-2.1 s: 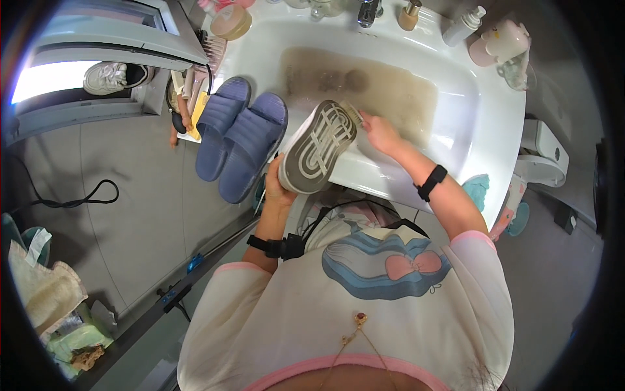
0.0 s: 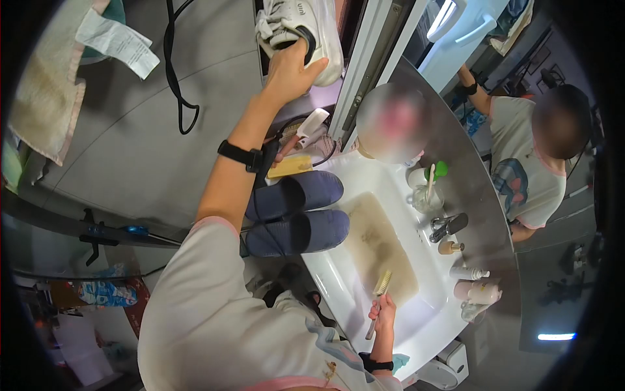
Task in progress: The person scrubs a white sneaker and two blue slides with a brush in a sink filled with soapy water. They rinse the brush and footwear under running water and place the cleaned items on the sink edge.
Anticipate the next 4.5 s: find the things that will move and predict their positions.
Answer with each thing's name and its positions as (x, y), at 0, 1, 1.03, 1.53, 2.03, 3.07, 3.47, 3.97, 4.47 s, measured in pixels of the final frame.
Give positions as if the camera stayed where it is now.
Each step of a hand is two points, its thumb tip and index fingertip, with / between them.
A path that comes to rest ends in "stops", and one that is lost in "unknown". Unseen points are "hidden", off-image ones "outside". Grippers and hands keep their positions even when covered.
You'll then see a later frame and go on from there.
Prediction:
white sneaker: (311, 34) (325, 48) (322, 46) hidden hidden hidden hidden hidden hidden
blue slide sandal: (298, 233) (298, 233) (298, 233) (298, 233) (312, 228) (335, 252) (351, 260) (352, 253) (357, 252)
scrub brush with handle: (380, 291) (378, 298) (378, 296) (376, 290) (386, 285) (392, 287) (382, 267) (380, 257) (375, 269)
left hand: (327, 61)/(308, 56) (344, 80)/(341, 79) (343, 79)/(340, 79) (326, 87)/(332, 74) (303, 240)/(296, 231) (323, 263)/(312, 251) (341, 266)/(340, 258) (345, 258)/(343, 254) (352, 259)/(347, 246)
right hand: (384, 294)/(380, 293) (379, 303)/(377, 297) (378, 302)/(376, 296) (376, 296)/(372, 295) (386, 290)/(391, 280) (383, 290)/(389, 282) (377, 281)/(387, 268) (376, 277)/(384, 260) (371, 280)/(377, 269)

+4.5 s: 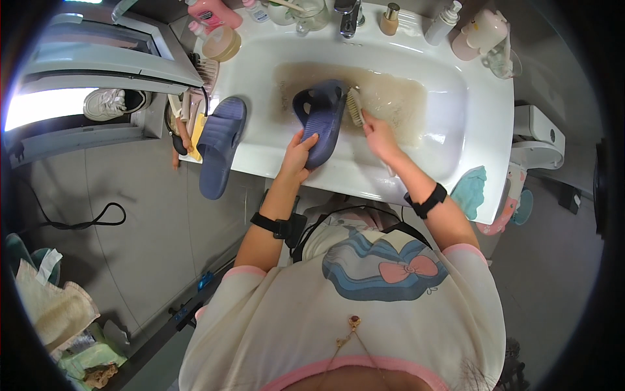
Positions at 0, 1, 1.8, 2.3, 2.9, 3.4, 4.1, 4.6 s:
blue slide sandal: (320, 119) (299, 121) (264, 122) (256, 124) (249, 126) (268, 123) (302, 125) (300, 112)
scrub brush with handle: (358, 113) (383, 119) (313, 96) (322, 97) (302, 94) (347, 103) (343, 95) (384, 90)
left hand: (316, 133)/(308, 125) (293, 142)/(289, 132) (259, 150)/(259, 140) (253, 154)/(253, 143) (249, 156)/(248, 145) (264, 149)/(266, 139) (294, 144)/(293, 132) (299, 133)/(290, 126)
right hand: (366, 126)/(362, 111) (395, 132)/(395, 113) (321, 103)/(317, 90) (342, 112)/(331, 92) (311, 100)/(301, 86) (366, 122)/(353, 100) (356, 116)/(350, 93) (380, 105)/(380, 92)

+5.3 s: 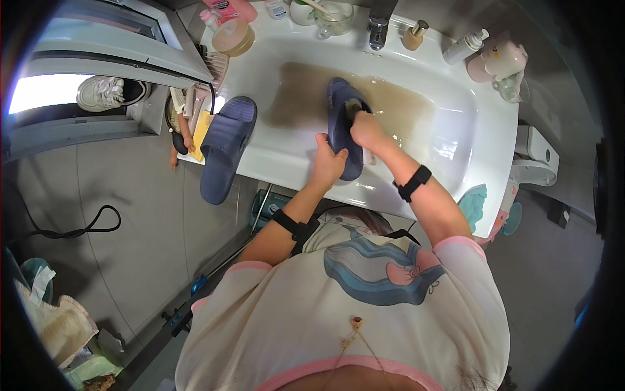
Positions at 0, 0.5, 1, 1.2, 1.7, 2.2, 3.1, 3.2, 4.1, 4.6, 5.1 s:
blue slide sandal: (344, 127) (346, 133) (341, 133) (341, 132) (335, 120) (333, 110) (335, 107) (341, 110) (327, 110) (329, 115) (326, 105)
scrub brush with handle: (355, 115) (353, 109) (349, 109) (365, 149) (407, 125) (383, 132) (350, 102) (355, 97) (337, 116) (337, 120) (392, 123)
left hand: (343, 149)/(329, 138) (343, 157)/(332, 144) (336, 156)/(325, 143) (331, 153)/(318, 140) (325, 141)/(322, 129) (312, 117)/(337, 117) (321, 117)/(341, 116) (323, 118)/(343, 117) (313, 119)/(332, 117) (319, 123)/(330, 121) (317, 128)/(308, 114)
right hand: (356, 126)/(353, 118) (350, 121)/(349, 118) (348, 123)/(348, 118) (373, 156)/(369, 145) (406, 147)/(408, 129) (390, 154)/(391, 135) (354, 132)/(352, 117) (351, 120)/(350, 106) (350, 143)/(344, 131) (350, 144)/(342, 133) (399, 152)/(393, 138)

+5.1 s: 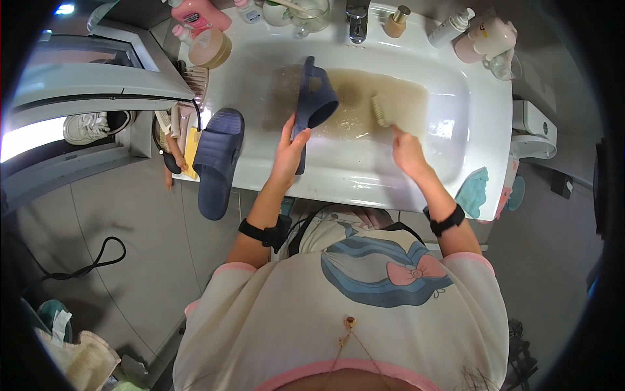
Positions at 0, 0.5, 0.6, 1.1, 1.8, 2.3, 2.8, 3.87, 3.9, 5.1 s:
blue slide sandal: (313, 106) (328, 119) (331, 119) (331, 121) (334, 122) (326, 127) (324, 129) (324, 128) (324, 129) (328, 121)
scrub brush with handle: (384, 115) (339, 107) (359, 88) (352, 89) (334, 137) (376, 102) (354, 101) (380, 93) (383, 94) (391, 97)
left hand: (307, 130)/(297, 117) (324, 146)/(310, 126) (327, 150)/(312, 127) (327, 149)/(312, 128) (326, 167)/(302, 130) (327, 168)/(291, 138) (327, 168)/(290, 137) (327, 161)/(286, 139) (327, 160)/(285, 139) (326, 157)/(287, 132)
right hand: (394, 144)/(386, 130) (367, 143)/(359, 117) (370, 124)/(365, 103) (371, 123)/(364, 101) (362, 166)/(352, 147) (385, 130)/(385, 112) (354, 105)/(355, 89) (373, 104)/(376, 86) (376, 105)/(380, 87) (386, 108)/(387, 89)

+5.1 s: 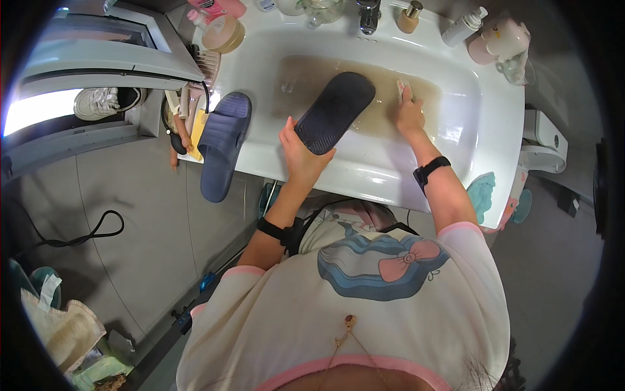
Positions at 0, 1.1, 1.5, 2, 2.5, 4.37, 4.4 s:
scrub brush with handle: (402, 94) (381, 93) (342, 132) (328, 142) (316, 128) (389, 103) (390, 101)
left hand: (332, 147)/(293, 119) (334, 145)/(298, 117) (337, 143)/(298, 114) (332, 134)/(307, 115) (328, 133)/(304, 118) (325, 157)/(293, 127) (326, 157)/(294, 125)
right hand: (396, 105)/(398, 86) (375, 105)/(378, 87) (353, 148)/(346, 121) (341, 161)/(326, 130) (330, 148)/(320, 118) (390, 111)/(393, 94) (388, 110)/(390, 92)

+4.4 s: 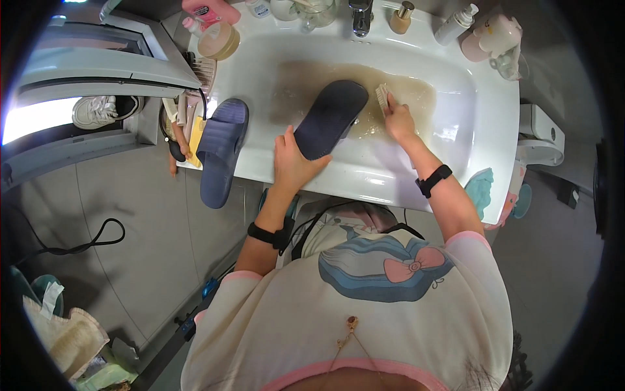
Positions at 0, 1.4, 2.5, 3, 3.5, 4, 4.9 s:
blue slide sandal: (331, 119) (327, 115) (317, 116) (329, 122) (285, 120) (314, 123) (316, 114)
scrub brush with handle: (385, 102) (320, 122) (379, 102) (337, 128) (394, 120) (355, 123) (326, 127)
left hand: (324, 160)/(291, 130) (320, 162)/(293, 134) (290, 145)/(301, 146) (304, 137)/(336, 144) (263, 143)/(296, 141) (293, 139)/(327, 136) (312, 128)/(332, 136)
right hand: (383, 111)/(385, 93) (331, 138)/(321, 115) (384, 114)/(382, 93) (342, 139)/(339, 117) (394, 123)/(396, 108) (359, 131)/(358, 108) (326, 129)/(323, 120)

